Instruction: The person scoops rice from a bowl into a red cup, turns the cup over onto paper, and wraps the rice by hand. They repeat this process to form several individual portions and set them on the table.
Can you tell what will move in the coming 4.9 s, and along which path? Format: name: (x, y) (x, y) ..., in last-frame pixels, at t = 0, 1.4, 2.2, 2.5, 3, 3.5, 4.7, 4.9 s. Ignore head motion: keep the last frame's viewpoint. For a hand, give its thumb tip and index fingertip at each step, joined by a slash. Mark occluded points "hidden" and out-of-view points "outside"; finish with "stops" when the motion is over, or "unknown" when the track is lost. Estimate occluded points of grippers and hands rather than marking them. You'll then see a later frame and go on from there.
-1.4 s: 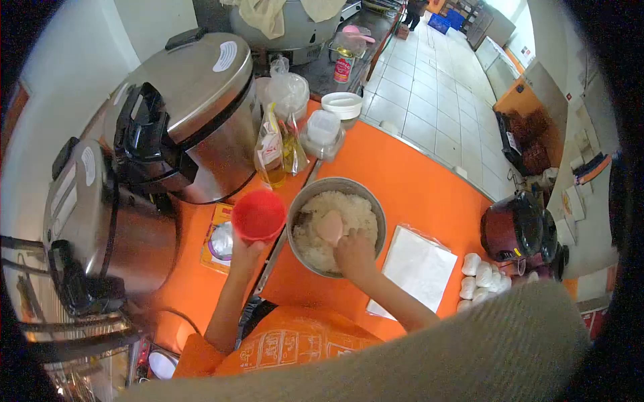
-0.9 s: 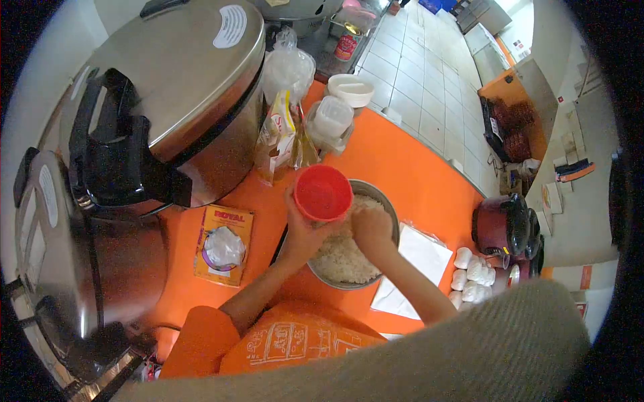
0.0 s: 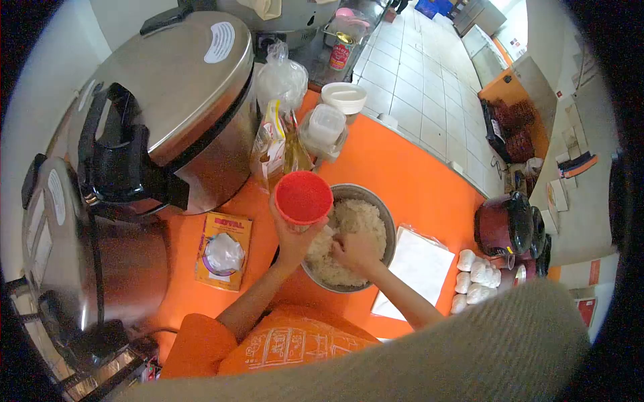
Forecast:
red plastic cup: (303, 198) (314, 224) (346, 245) (339, 241) (336, 240) (350, 249) (347, 251) (342, 248)
pink rice paddle: (335, 244) (328, 228) (349, 243) (340, 245) (333, 242) (345, 235) (349, 236) (331, 243)
left hand: (325, 221)/(284, 187) (325, 249)/(304, 203) (346, 267)/(347, 226) (347, 266)/(337, 218) (334, 266)/(336, 215) (346, 272)/(357, 215) (348, 288)/(336, 217) (333, 265)/(350, 222)
right hand: (335, 245)/(340, 244) (341, 243)/(352, 242) (374, 282)/(378, 273) (377, 293)/(381, 285) (371, 283)/(363, 284) (376, 277)/(362, 286) (376, 279)/(362, 284) (360, 286)/(346, 281)

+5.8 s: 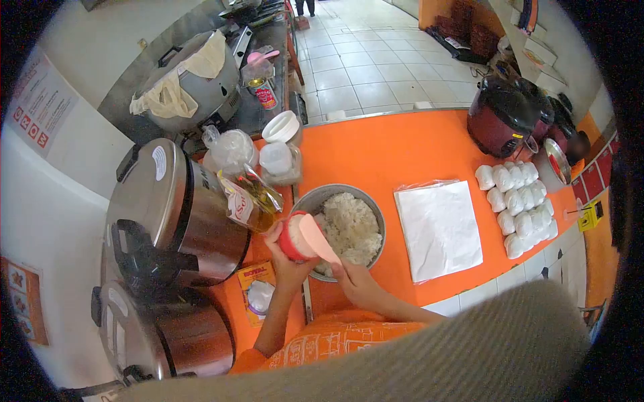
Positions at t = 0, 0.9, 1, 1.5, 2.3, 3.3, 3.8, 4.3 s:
red plastic cup: (297, 237) (444, 227) (447, 225) (497, 200) stops
pink rice paddle: (317, 241) (348, 241) stops
white paper wrapper for rice portion: (439, 230) (439, 230) (439, 230) (439, 230) (454, 251) (449, 246) (452, 249) (450, 254)
left hand: (324, 252)/(279, 224) (396, 309)/(396, 241) (415, 301)/(422, 260) (424, 272)/(424, 267) (427, 279)/(423, 271) (454, 253)/(445, 232) (435, 262)/(439, 254) (432, 274)/(431, 264)
right hand: (335, 264)/(330, 258) (439, 235)/(450, 209) (443, 234)/(456, 206) (487, 233)/(498, 223) (481, 258)/(479, 259) (467, 218)/(467, 205) (476, 254)/(471, 252) (470, 257)/(468, 248)

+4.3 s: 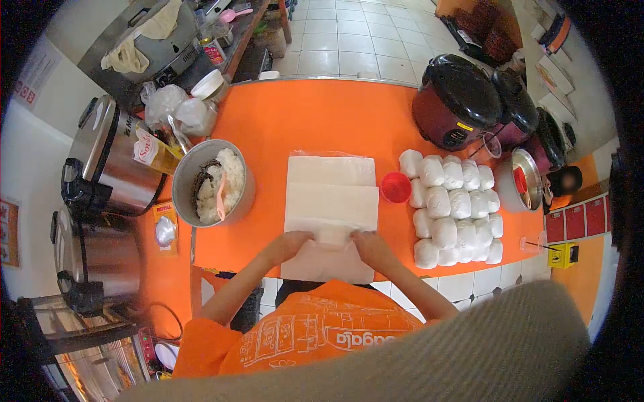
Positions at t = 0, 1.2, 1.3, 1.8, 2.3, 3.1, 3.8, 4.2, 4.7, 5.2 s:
red plastic cup: (395, 188) (395, 188) (395, 188) (395, 188) (395, 188) (179, 200) (185, 168) (180, 169) (171, 169) (167, 163)
pink rice paddle: (221, 196) (221, 196) (221, 196) (221, 196) (221, 196) (226, 184) (231, 172) (234, 182) (227, 184) (216, 194)
white paper wrapper for rice portion: (331, 235) (362, 236) (367, 231) (468, 194) (480, 183) hidden hidden hidden hidden hidden
left hand: (306, 250)/(307, 239) (340, 240)/(355, 227) (345, 237)/(359, 224) (357, 261)/(365, 235) (339, 240)/(345, 216) (178, 212)/(174, 181) (175, 178)/(164, 158) (169, 177)/(162, 163) (168, 176)/(155, 165) (168, 171)/(153, 162)
right hand: (354, 247)/(356, 236) (376, 234)/(358, 223) (388, 229)/(364, 217) (481, 190)/(481, 183) (487, 175)/(494, 178) (214, 195)/(219, 186) (224, 162)/(230, 156) (225, 178)/(233, 179) (218, 181)/(227, 175) (205, 187)/(213, 190)

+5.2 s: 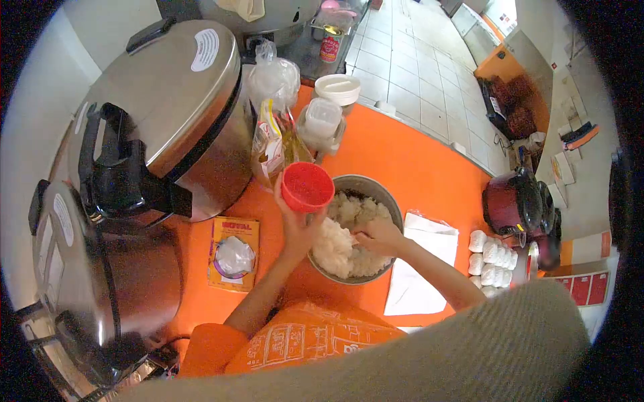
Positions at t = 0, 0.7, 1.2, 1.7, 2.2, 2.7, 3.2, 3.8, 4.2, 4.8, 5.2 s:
red plastic cup: (307, 187) (351, 238) (309, 217) (307, 221) (355, 237) (355, 236) (361, 242) (356, 241) (359, 244) (350, 249) (353, 265)
pink rice paddle: (349, 239) (368, 252) (341, 224) (363, 241) (371, 238) (366, 245) (368, 241) (365, 247) (382, 235) (362, 243) (362, 235)
left hand: (325, 207)/(284, 175) (355, 260)/(353, 219) (326, 243)/(295, 199) (321, 249)/(299, 201) (360, 260)/(357, 220) (352, 265)/(364, 212) (357, 268)/(369, 213) (352, 269)/(361, 215) (356, 278)/(350, 215) (356, 275)/(335, 219) (364, 286)/(323, 233)
right hand: (356, 237)/(355, 237) (375, 265)/(385, 264) (354, 227)/(363, 221) (378, 246)/(382, 245) (380, 283)/(388, 271) (388, 276)/(380, 277) (389, 274)/(375, 282) (393, 281)/(384, 277) (401, 270)/(383, 276) (386, 280)/(369, 279) (371, 258)/(377, 244)

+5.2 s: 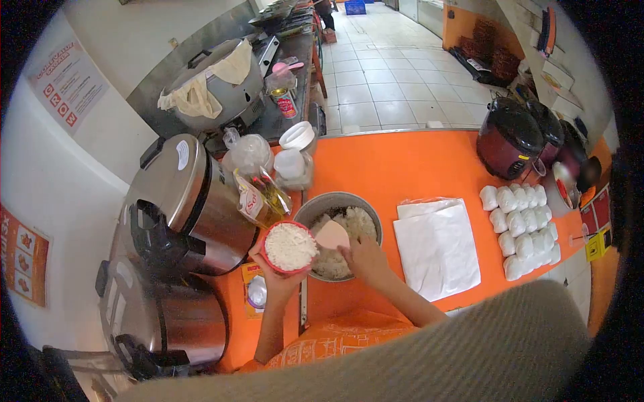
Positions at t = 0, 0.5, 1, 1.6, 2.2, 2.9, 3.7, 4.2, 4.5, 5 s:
red plastic cup: (289, 248) (430, 245) (444, 252) (479, 228) (489, 225) stops
left hand: (314, 266)/(267, 235) (392, 291)/(375, 233) (440, 296)/(438, 288) (429, 304)/(431, 298) (432, 296)/(434, 286) (430, 256)/(421, 241) (450, 251)/(441, 227) (439, 273)/(440, 265) (435, 266)/(431, 258) (434, 258)/(430, 251)
right hand: (338, 250)/(345, 238) (437, 239)/(431, 226) (446, 264)/(444, 237) (478, 235)/(490, 212) (475, 281)/(473, 268) (473, 247)/(475, 248) (463, 223)/(457, 216) (469, 258)/(465, 254) (464, 249)/(461, 243) (459, 253)/(458, 250)

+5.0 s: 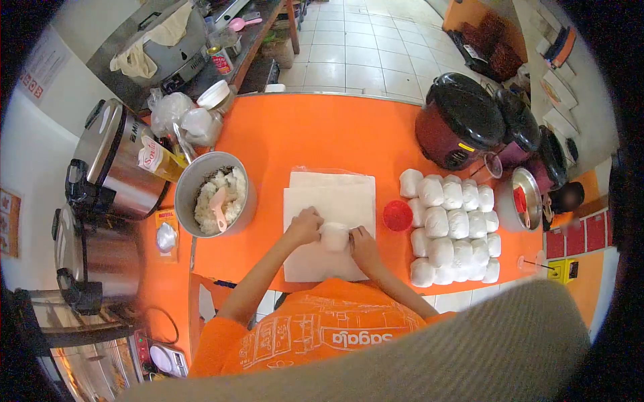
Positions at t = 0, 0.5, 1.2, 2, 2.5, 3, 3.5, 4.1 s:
red plastic cup: (397, 215) (397, 215) (397, 215) (397, 215) (236, 222) (181, 192) (226, 180) (205, 179)
pink rice paddle: (217, 206) (217, 206) (217, 206) (217, 206) (217, 206) (217, 206) (204, 216) (209, 210)
white paper wrapper for rice portion: (334, 236) (353, 242) (488, 220) (476, 221) hidden hidden hidden hidden
left hand: (320, 235)/(318, 226) (336, 240)/(337, 230) (347, 263)/(349, 239) (322, 253)/(324, 235) (176, 232)/(182, 209) (158, 198)/(147, 179) (184, 185)/(164, 164) (172, 186)/(158, 173)
right hand: (349, 237)/(351, 233) (367, 235)/(352, 231) (496, 218)/(492, 214) (463, 218)/(476, 208) (244, 235)/(240, 221) (216, 209)/(227, 201) (204, 213)/(214, 211) (203, 210)/(212, 207)

